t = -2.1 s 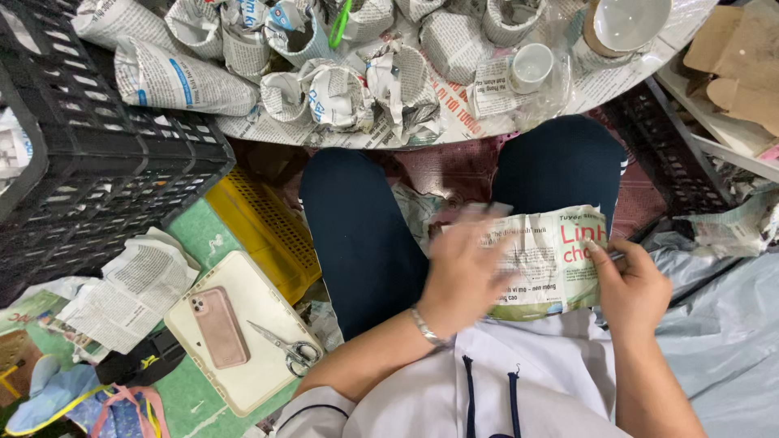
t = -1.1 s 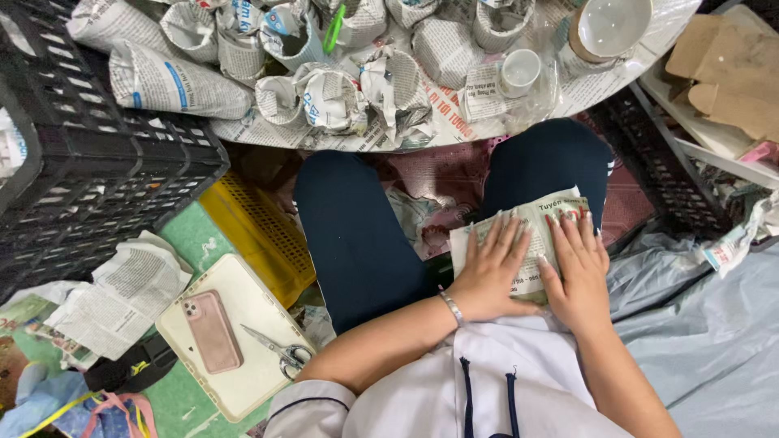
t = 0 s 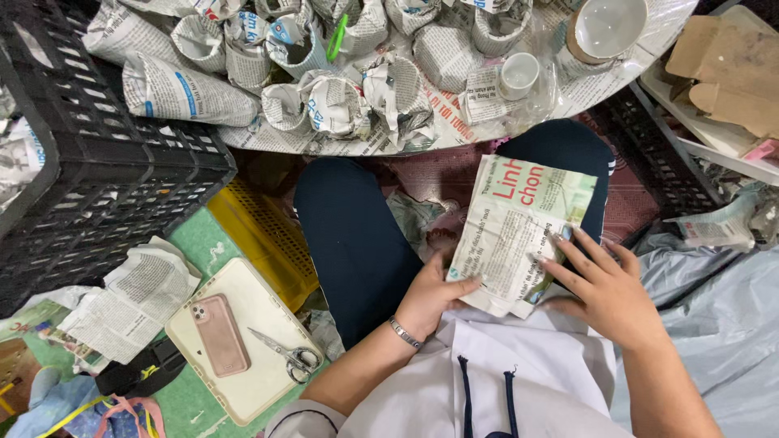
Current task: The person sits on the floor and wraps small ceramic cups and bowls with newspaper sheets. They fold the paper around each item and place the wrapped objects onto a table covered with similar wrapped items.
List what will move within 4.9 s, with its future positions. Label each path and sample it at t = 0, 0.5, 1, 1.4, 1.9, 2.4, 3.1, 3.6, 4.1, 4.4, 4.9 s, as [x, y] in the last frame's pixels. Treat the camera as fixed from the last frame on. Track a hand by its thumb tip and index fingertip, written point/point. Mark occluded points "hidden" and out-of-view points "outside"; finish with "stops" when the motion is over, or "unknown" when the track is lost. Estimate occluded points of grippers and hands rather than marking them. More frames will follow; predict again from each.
newspaper sheet with red headline and colorful photos: [521, 235] [517, 235] [526, 255] [521, 231] [526, 230] [543, 234] [560, 236] [544, 256] [543, 225] [535, 225] [480, 112]
left hand: [479, 278]/[470, 248] [486, 295]/[484, 261] [459, 282]/[443, 223] [495, 263]/[499, 251] [493, 236]/[474, 235] [548, 272]/[552, 220] [538, 276]/[503, 203] [497, 264]/[540, 253] [521, 223]/[499, 223] [516, 221]/[486, 198] [467, 133]/[474, 145]
right hand: [549, 305]/[545, 259] [550, 281]/[547, 267] [576, 283]/[554, 267] [574, 254]/[578, 243] [562, 216]/[592, 214] [571, 210]/[604, 195] [601, 272]/[614, 279] [589, 290]/[569, 266] [572, 228]/[594, 225] [568, 228]/[581, 215] [538, 103]/[540, 79]

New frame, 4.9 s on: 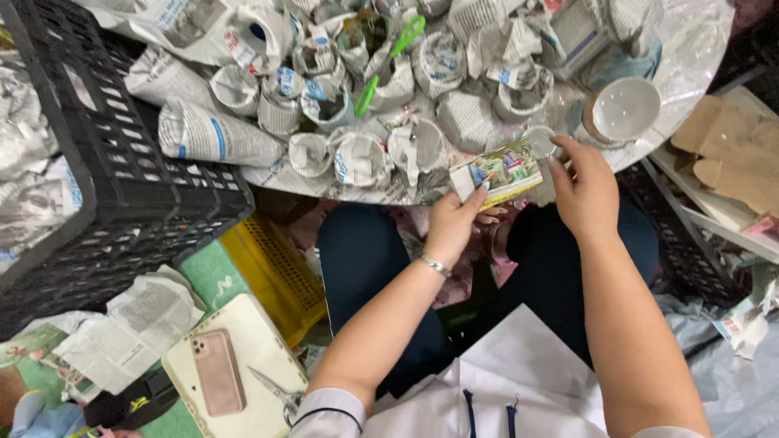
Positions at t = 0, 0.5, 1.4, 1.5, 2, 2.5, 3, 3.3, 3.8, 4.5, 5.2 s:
newspaper sheet with red headline and colorful photos: [497, 175] [498, 158] [500, 169] stops
small white ceramic cup: [539, 144] [544, 149] [521, 150] stops
newspaper sheet with SAIGON masthead: [505, 49] [505, 49] [505, 49] [505, 49] [505, 49] [505, 49] [510, 38] [549, 45] [479, 195] [466, 222] [443, 206]
small white plate with red pattern: hidden hidden hidden hidden hidden hidden hidden hidden hidden [486, 181] [484, 202]
left hand: [482, 190]/[488, 201] [488, 171]/[488, 182] [494, 208]/[471, 178] [498, 219]/[485, 197] [504, 229]/[488, 200] [490, 284]/[492, 258] [493, 271]/[497, 247] [484, 248]/[491, 225] [423, 206]/[436, 196] [411, 208]/[441, 209] [381, 208]/[407, 190]
right hand: [552, 171]/[554, 149] [545, 175]/[547, 157] [516, 167]/[522, 159] [514, 167]/[521, 159] [509, 176]/[523, 147] [509, 87]/[538, 26] [532, 36]/[534, 25] [584, 49]/[590, 46] [525, 178]/[509, 183] [499, 193]/[501, 186] [507, 197]/[497, 191]

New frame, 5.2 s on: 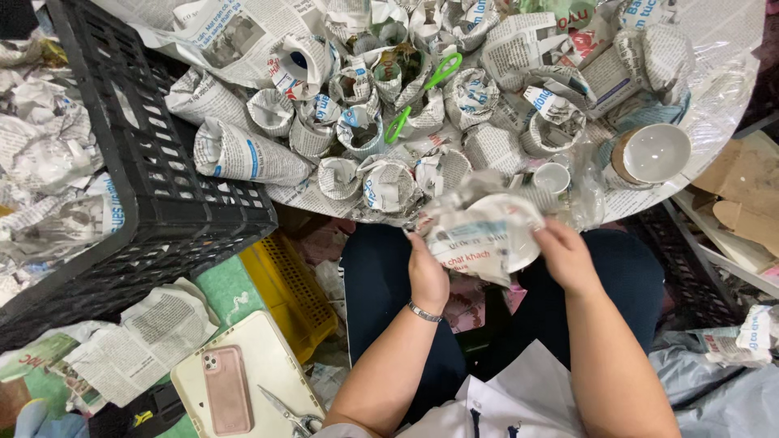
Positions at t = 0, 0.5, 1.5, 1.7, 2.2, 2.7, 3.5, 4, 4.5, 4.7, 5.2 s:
newspaper sheet with SAIGON masthead: [472, 234] [518, 247] [555, 277] [567, 271] [603, 310] [595, 317] [596, 341] [587, 332] [595, 315] [601, 319] [594, 307]
small white plate with red pattern: [511, 231] [755, 139] [715, 78] [715, 75] [715, 75] hidden hidden hidden hidden hidden hidden
left hand: [411, 233]/[437, 216] [441, 232]/[469, 226] [485, 248]/[502, 252] [493, 253]/[511, 250] [555, 332]/[531, 288] [571, 334]/[568, 275] [539, 366]/[553, 295] [525, 337]/[522, 319] [523, 291]/[512, 294] [529, 288]/[511, 295] [632, 364]/[651, 330]
right hand: [535, 229]/[525, 221] [758, 183]/[752, 160] [720, 110]/[719, 116] [742, 111]/[739, 112] [570, 380]/[633, 340] [571, 364]/[620, 330] [637, 390]/[633, 387] [625, 379]/[620, 368] [642, 339]/[638, 336] [650, 334]/[651, 330] [641, 338]/[645, 351]

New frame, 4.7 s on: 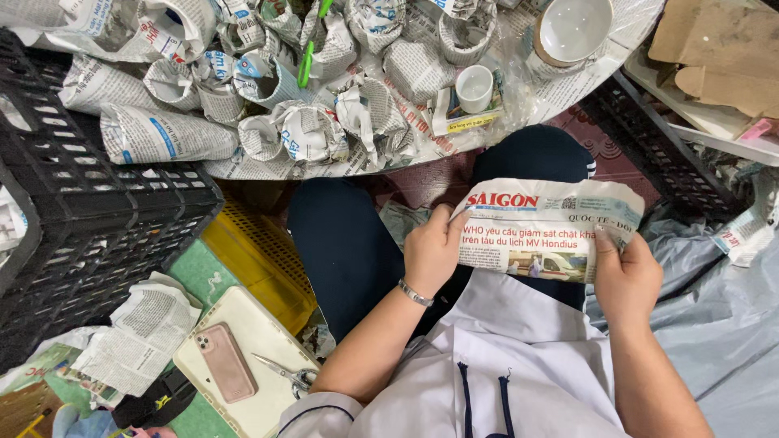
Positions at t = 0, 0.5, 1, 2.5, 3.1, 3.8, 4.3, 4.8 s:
newspaper sheet with SAIGON masthead: [544, 229] [536, 219] [556, 221] [558, 262] [543, 248] [533, 227] [524, 231] [473, 216]
left hand: [466, 214]/[452, 226] [571, 267]/[584, 228] [547, 250]/[547, 193] [483, 268]/[500, 255] [492, 272]/[529, 260] [504, 253]/[495, 239] [488, 232]/[482, 201] [441, 213]/[453, 205]
right hand: [602, 234]/[605, 229] [598, 240]/[605, 253] [539, 268]/[549, 232] [578, 237]/[582, 218] [593, 273]/[566, 259] [572, 221]/[592, 224] [574, 237]/[588, 226] [527, 203]/[523, 195]

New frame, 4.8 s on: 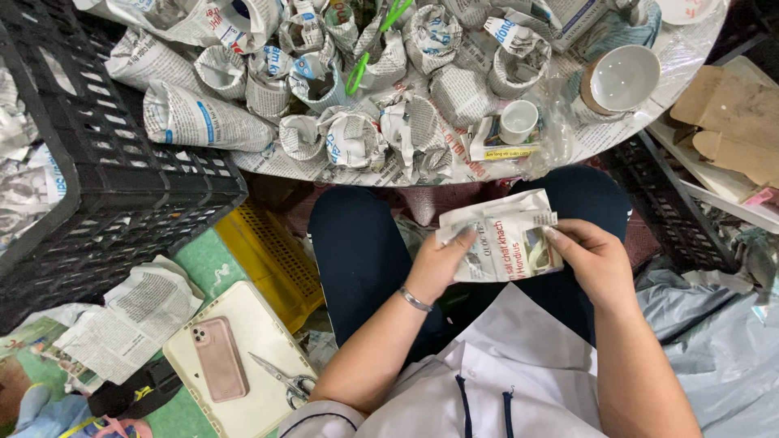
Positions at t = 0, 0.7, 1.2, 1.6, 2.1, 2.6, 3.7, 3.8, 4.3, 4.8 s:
small white ceramic cup: [517, 122] [521, 121] [586, 105] [545, 103] [522, 122] stops
newspaper sheet with SAIGON masthead: [499, 241] [467, 162] [516, 132] [491, 157] [483, 188] [559, 278] [554, 298] [553, 301] [543, 302] [564, 306]
left hand: [470, 234]/[480, 228] [452, 146]/[460, 143] [475, 132]/[471, 129] [454, 159]/[448, 164] [434, 195]/[440, 182] [509, 276]/[530, 250] [531, 276]/[543, 264] [522, 276]/[547, 272] [507, 267]/[543, 249] [550, 311]/[570, 268]
right hand: [554, 235]/[549, 226] [517, 142]/[529, 129] [570, 130]/[590, 119] [537, 129]/[552, 120] [535, 182]/[559, 144] [588, 307]/[582, 279] [595, 299]/[589, 278] [601, 307]/[581, 287] [580, 315]/[562, 306] [606, 335]/[569, 297]

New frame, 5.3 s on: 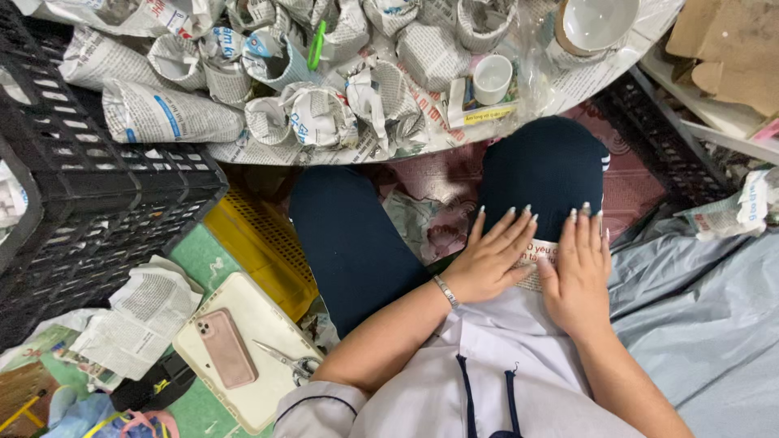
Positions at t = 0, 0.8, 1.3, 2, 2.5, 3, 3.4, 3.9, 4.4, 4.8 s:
small white ceramic cup: [492, 78] [508, 87] [538, 66] [490, 87] [480, 86] [480, 86] [480, 86] [480, 86] [480, 86] hidden
newspaper sheet with SAIGON masthead: [538, 264] [459, 134] [478, 102] [455, 107] hidden hidden hidden hidden hidden hidden
crumpled newspaper sheet with plain text: [380, 100] [380, 100] [380, 100] [380, 100] [380, 100] [380, 99] [384, 101] [394, 107] [427, 86] [507, 104]
left hand: [528, 272]/[530, 221] [432, 151]/[441, 146] [457, 108]/[448, 123] [464, 207]/[454, 174] [440, 186]/[431, 177] [388, 163]/[364, 139] [393, 162]/[366, 138] [400, 139]/[375, 127] [385, 146]/[385, 135] [392, 142]/[387, 133]
right hand: [543, 261]/[571, 220] [518, 122]/[516, 95] [524, 95]/[533, 84] [481, 114]/[482, 95] [398, 143]/[384, 96] [404, 120]/[397, 84] [414, 107]/[408, 79] [427, 101]/[429, 94] [446, 94]/[449, 97] [583, 93]/[586, 90]

